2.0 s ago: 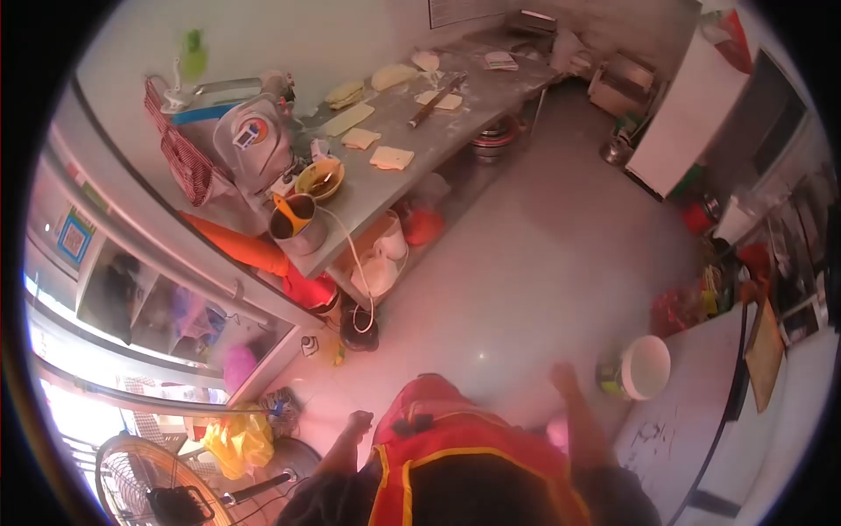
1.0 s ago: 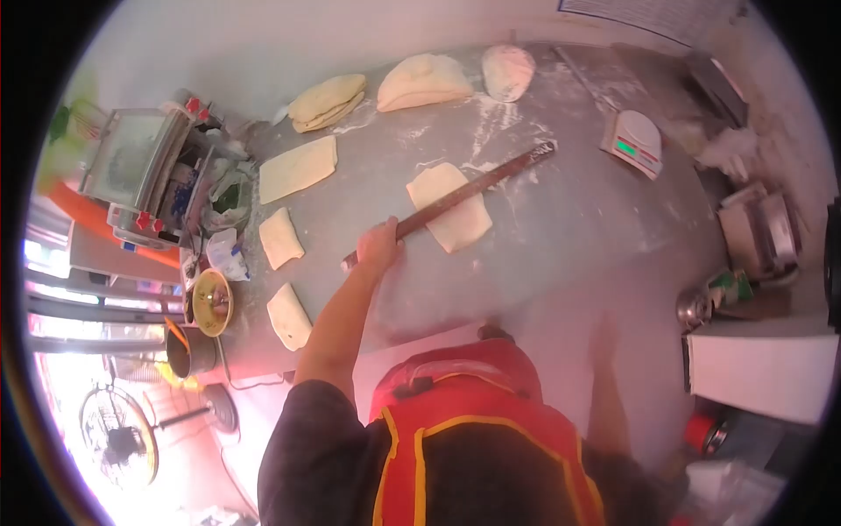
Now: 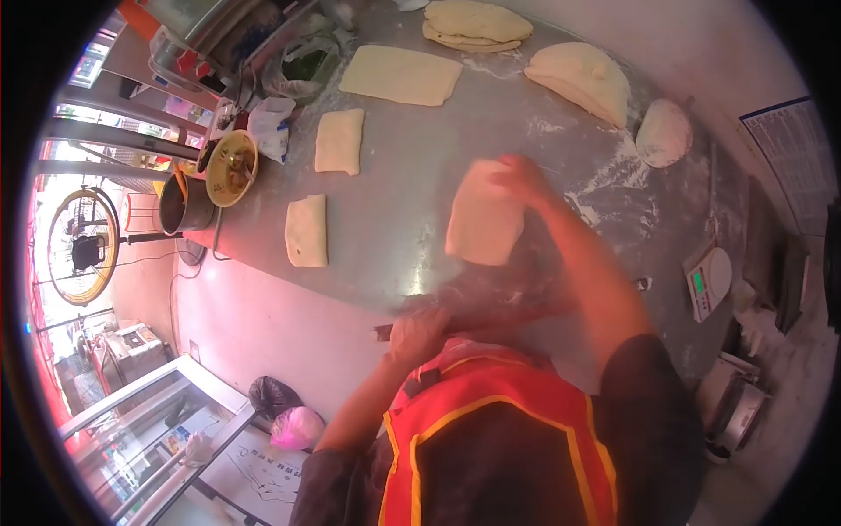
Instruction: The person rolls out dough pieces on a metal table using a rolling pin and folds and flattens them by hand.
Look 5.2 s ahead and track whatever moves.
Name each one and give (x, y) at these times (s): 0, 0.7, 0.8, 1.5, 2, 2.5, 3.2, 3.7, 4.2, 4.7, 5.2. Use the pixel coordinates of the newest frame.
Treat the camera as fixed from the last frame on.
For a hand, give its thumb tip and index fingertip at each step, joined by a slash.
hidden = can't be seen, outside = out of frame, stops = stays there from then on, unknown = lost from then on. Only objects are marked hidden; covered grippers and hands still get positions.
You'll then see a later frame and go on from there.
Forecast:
long wooden rolling pin: (513, 313) (511, 309) (507, 308) (437, 277) (443, 280) (504, 314) (429, 287) (451, 303) (513, 315) (471, 299) (402, 265)
rectangular dough piece: (486, 214) (505, 224) stops
left hand: (441, 329)/(442, 317) (453, 375)/(445, 367) (455, 380)/(445, 374) (395, 352)/(383, 354) (400, 355)/(386, 358) (461, 381)/(449, 385) (396, 364)/(388, 369) (410, 371)/(405, 373) (469, 382)/(461, 383) (438, 369)/(429, 371) (372, 345)/(359, 349)
right hand: (496, 180)/(499, 162) (557, 284)/(555, 257) (548, 275)/(546, 246) (474, 207)/(464, 177) (489, 221)/(481, 189) (554, 265)/(546, 237) (456, 215)/(440, 187) (511, 240)/(495, 219) (547, 263)/(542, 235) (486, 225)/(472, 197) (397, 183)/(384, 153)

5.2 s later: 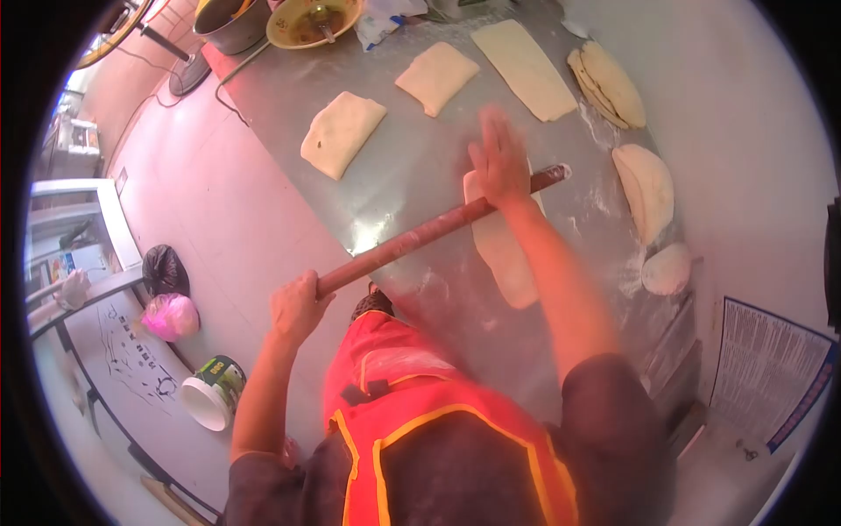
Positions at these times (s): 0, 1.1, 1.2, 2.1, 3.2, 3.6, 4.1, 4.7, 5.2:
long wooden rolling pin: (423, 234) (579, 354) (587, 362) (596, 363) stops
rectangular dough piece: (505, 237) (513, 239) (507, 233) (526, 149) (520, 64) stops
rectangular dough piece: (436, 78) (436, 78) (436, 78) (436, 78) (551, 218) (598, 302) (529, 318) (602, 209) (566, 251)
left hand: (330, 292)/(314, 289) (502, 221)/(499, 186) (494, 200)/(484, 168) (495, 97)/(510, 79) (559, 213)/(559, 196) (599, 299)/(614, 286) (530, 311)/(548, 291) (585, 215)/(595, 212) (567, 241)/(580, 224)
right hand: (476, 158)/(488, 123) (565, 388)/(570, 389) (572, 391)/(577, 393) (598, 167)/(593, 166) (563, 234)/(566, 236) (599, 313)/(615, 309) (542, 325)/(559, 309) (611, 235)/(616, 226) (599, 300)/(614, 295)

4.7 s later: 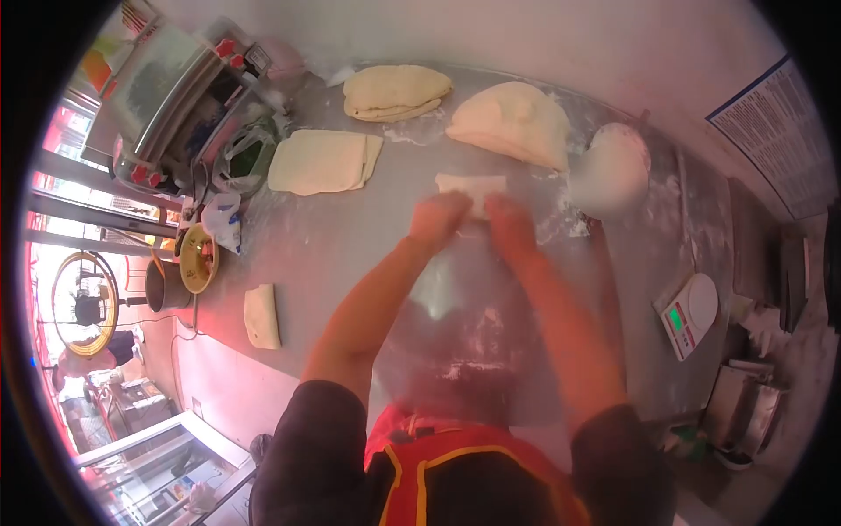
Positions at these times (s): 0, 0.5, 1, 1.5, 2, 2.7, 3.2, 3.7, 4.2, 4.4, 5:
long wooden rolling pin: (610, 316) (610, 316) (610, 316) (610, 316) (613, 305) (513, 331) (464, 332) (456, 316) (453, 306) (447, 319) (456, 372)
rectangular dough piece: (472, 196) (474, 261) (470, 262) (471, 292) (472, 290) (470, 317) (470, 317) (470, 317) (470, 317) (470, 317) (403, 358)
left hand: (456, 220)/(465, 206) (457, 259)/(455, 233) (458, 263)/(456, 240) (452, 323)/(456, 305) (499, 302)/(498, 268) (436, 347)/(422, 324) (384, 312)/(365, 288) (385, 298)/(364, 267) (381, 284)/(362, 254) (377, 326)/(368, 302) (386, 394)/(382, 384)
right hand: (492, 212)/(489, 201) (527, 284)/(545, 261) (484, 269)/(490, 236) (494, 323)/(488, 307) (614, 364)/(638, 351) (553, 375)/(564, 356) (548, 324)/(562, 301) (538, 317)/(554, 289) (533, 295)/(548, 268) (517, 318)/(530, 289) (411, 356)/(401, 339)

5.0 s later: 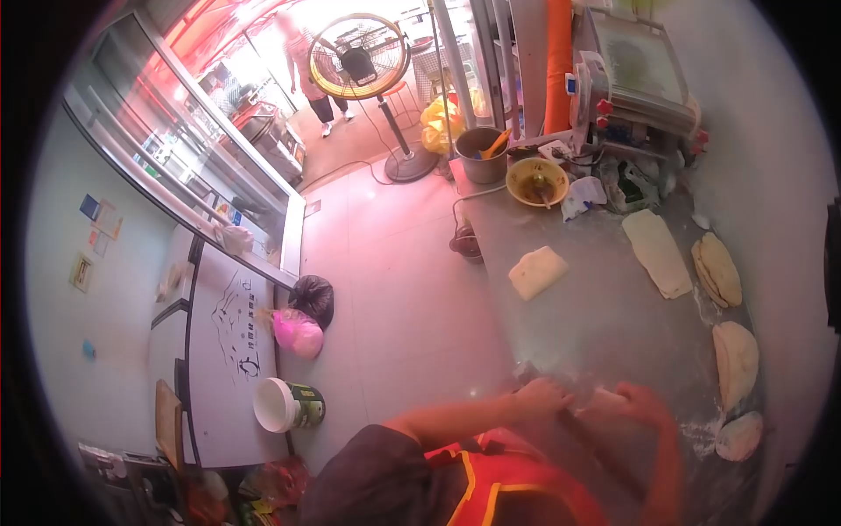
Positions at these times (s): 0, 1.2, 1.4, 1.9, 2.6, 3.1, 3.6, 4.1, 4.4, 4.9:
long wooden rolling pin: (594, 444) (589, 465) (612, 451) (655, 416) (614, 447) (635, 427) (599, 451) (612, 447) (630, 510) (660, 521)
rectangular dough piece: (605, 405) (619, 448) (631, 440) stops
left hand: (554, 409)/(562, 401) (553, 425)/(569, 417) (580, 400)/(595, 390) (662, 356)/(673, 333) (593, 401)/(609, 379) (636, 375)/(651, 351) (583, 411)/(602, 387) (614, 393)/(630, 371) (594, 442)/(595, 428) (617, 454)/(617, 451)
right hand: (615, 409)/(618, 395) (621, 471)/(627, 473) (620, 497)/(639, 491) (694, 439)/(710, 435) (628, 491)/(650, 484) (665, 461)/(684, 456) (609, 500)/(632, 495) (611, 498)/(626, 496) outside (656, 443)/(678, 433)

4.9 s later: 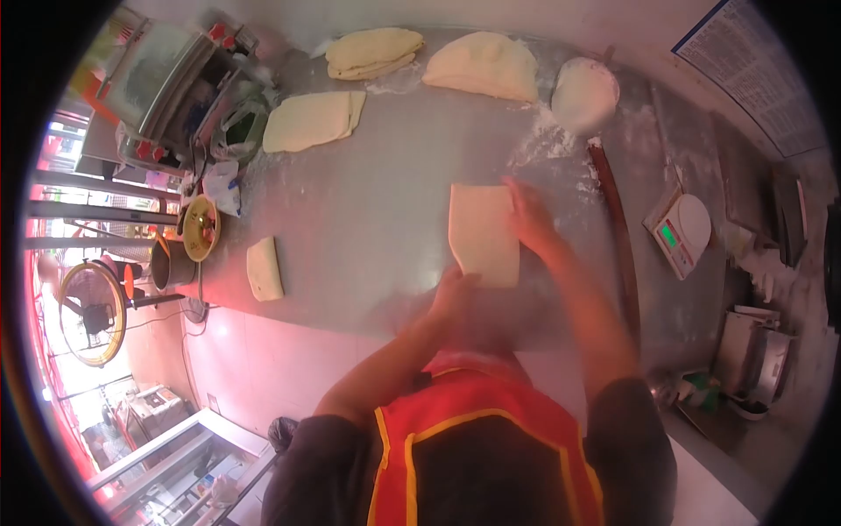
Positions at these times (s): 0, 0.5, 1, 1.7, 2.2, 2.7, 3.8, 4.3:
long wooden rolling pin: (623, 243) (623, 243) (623, 243) (623, 243) (623, 243) (623, 243) (506, 260) (464, 221)
rectangular dough piece: (484, 235) (519, 169) (522, 165) (506, 168) (507, 173) (477, 251) (467, 231) (467, 231)
left hand: (480, 271)/(482, 264) (477, 197)/(480, 182) (509, 152)/(508, 129) (471, 158)/(464, 141) (470, 165)/(472, 155) (460, 259)/(455, 227) (424, 271)/(399, 248) (396, 192)/(376, 173)
right hand: (503, 212)/(508, 179) (571, 165)/(564, 154) (540, 158)/(552, 135) (529, 220)/(531, 192) (552, 182)/(553, 172) (493, 246)/(497, 218) (542, 286)/(544, 262) (545, 194)/(557, 171)

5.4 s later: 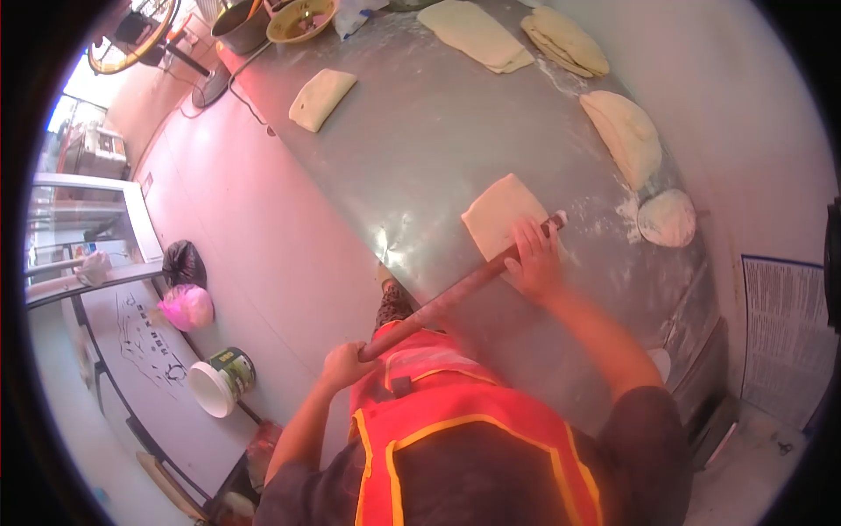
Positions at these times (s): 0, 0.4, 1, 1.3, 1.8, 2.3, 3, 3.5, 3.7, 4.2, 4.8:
long wooden rolling pin: (453, 293) (396, 231) (387, 222) (425, 268) (461, 326) (412, 234) (481, 295) (522, 310) (569, 315) (597, 332) (597, 332)
rectangular dough piece: (513, 226) (513, 226) (513, 226) (513, 226) (513, 226) (513, 226) (513, 226) (513, 226) (514, 223) (510, 241) (486, 60)
left hand: (378, 362)/(363, 358) (342, 315)/(326, 313) (327, 300)/(311, 296) (354, 329)/(342, 325) (397, 377)/(382, 369) (350, 312)/(332, 309) (396, 358)/(375, 350) (453, 265)/(469, 249) (491, 179)/(487, 144) (488, 192)/(480, 183) (461, 6)/(453, 2)
right hand: (507, 260)/(515, 228) (478, 185)/(479, 158) (466, 176)/(469, 142) (479, 179)/(485, 148) (536, 283)/(544, 252) (467, 151)/(467, 123) (514, 258)/(521, 229) (544, 343)/(558, 333) (557, 368)/(569, 370) (550, 292)/(558, 297) (547, 82)/(551, 86)

